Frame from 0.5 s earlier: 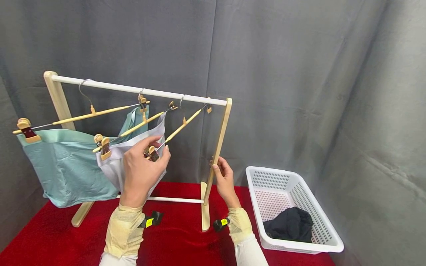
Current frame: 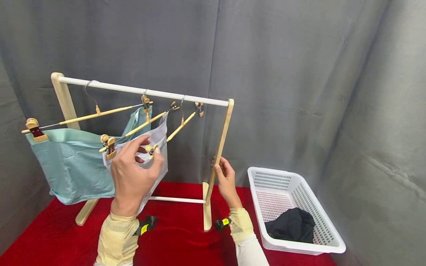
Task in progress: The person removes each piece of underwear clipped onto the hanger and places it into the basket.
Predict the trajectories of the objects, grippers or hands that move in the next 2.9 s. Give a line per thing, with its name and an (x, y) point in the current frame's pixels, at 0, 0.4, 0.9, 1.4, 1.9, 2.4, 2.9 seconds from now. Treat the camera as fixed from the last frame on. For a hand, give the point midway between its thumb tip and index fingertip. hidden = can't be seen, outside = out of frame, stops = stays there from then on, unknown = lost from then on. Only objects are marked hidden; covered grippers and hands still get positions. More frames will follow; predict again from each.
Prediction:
light gray underwear: (152, 163) (152, 163) (143, 166) (142, 167) (141, 168) (147, 165) (141, 164)
left hand: (159, 142) (146, 139) (125, 130) (108, 123) (118, 126) (123, 134) (127, 135)

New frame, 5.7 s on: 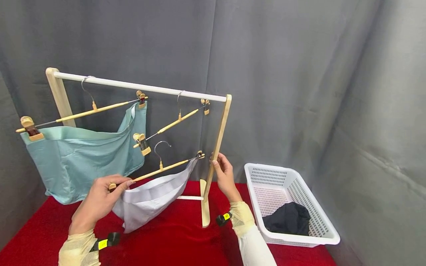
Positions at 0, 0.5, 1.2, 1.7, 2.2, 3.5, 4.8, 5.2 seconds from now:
wooden clip hanger: (161, 170) (170, 175) (181, 179) (184, 180) (187, 184) stops
light gray underwear: (152, 199) (160, 202) (174, 208) (177, 209) (179, 214) (179, 215) (181, 218) (178, 222)
left hand: (138, 180) (144, 183) (153, 186) (158, 186) (162, 187) stops
right hand: (215, 156) (215, 157) (223, 170) (228, 169) (229, 174) (228, 175) stops

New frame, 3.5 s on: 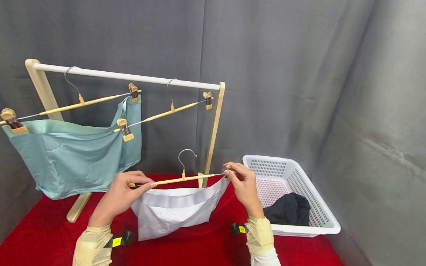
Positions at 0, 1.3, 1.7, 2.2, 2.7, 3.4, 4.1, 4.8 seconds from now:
wooden clip hanger: (183, 179) (183, 181) (183, 180) (182, 180) (186, 182) (188, 185) (198, 180) (200, 181)
left hand: (159, 182) (158, 182) (158, 182) (158, 182) (161, 182) (164, 182) (159, 175) (160, 174)
right hand: (225, 167) (224, 170) (223, 169) (223, 170) (221, 173) (215, 184) (224, 180) (225, 180)

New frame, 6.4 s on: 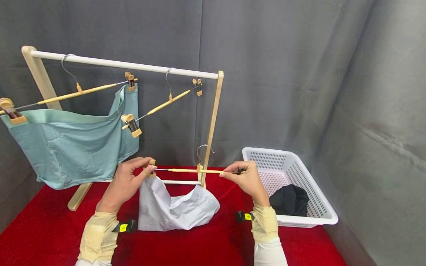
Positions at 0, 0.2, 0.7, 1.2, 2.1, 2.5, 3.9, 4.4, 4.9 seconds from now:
wooden clip hanger: (199, 171) (199, 171) (199, 171) (198, 172) (191, 178) (189, 178) (176, 166) stops
light gray underwear: (175, 211) (175, 210) (172, 220) (172, 220) (172, 220) (172, 220) (172, 220) (163, 219) (164, 218)
left hand: (159, 165) (159, 165) (158, 165) (159, 166) (171, 181) (170, 182) (157, 173) stops
right hand: (224, 171) (224, 171) (224, 171) (224, 172) (219, 175) (216, 174) (170, 203) (172, 216) (178, 212)

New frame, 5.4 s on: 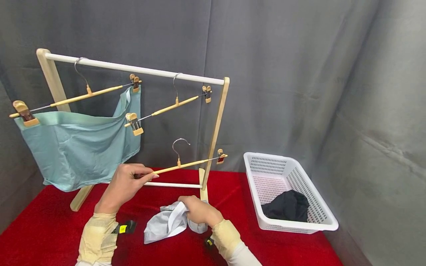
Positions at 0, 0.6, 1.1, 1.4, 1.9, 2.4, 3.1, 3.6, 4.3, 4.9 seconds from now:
light gray underwear: (174, 219) (175, 216) (185, 216) (191, 213) (210, 205) (241, 189) (269, 177) (279, 185) (269, 191) (268, 190)
right hand: (186, 206) (187, 204) (196, 200) (201, 197) (217, 190) (245, 176) (276, 164) (283, 170) (274, 183) (274, 182)

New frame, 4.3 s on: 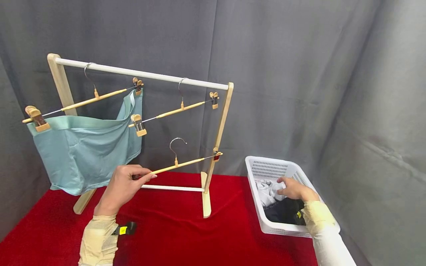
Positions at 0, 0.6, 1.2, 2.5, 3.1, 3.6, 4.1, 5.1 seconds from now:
wooden clip hanger: (176, 166) (176, 167) (175, 165) (160, 161) (157, 163) (135, 169) (114, 151) (123, 112)
left hand: (160, 175) (159, 174) (157, 174) (143, 171) (138, 173) (115, 180) (95, 167) (104, 129)
right hand: (274, 184) (274, 183) (265, 177) (215, 147) stops

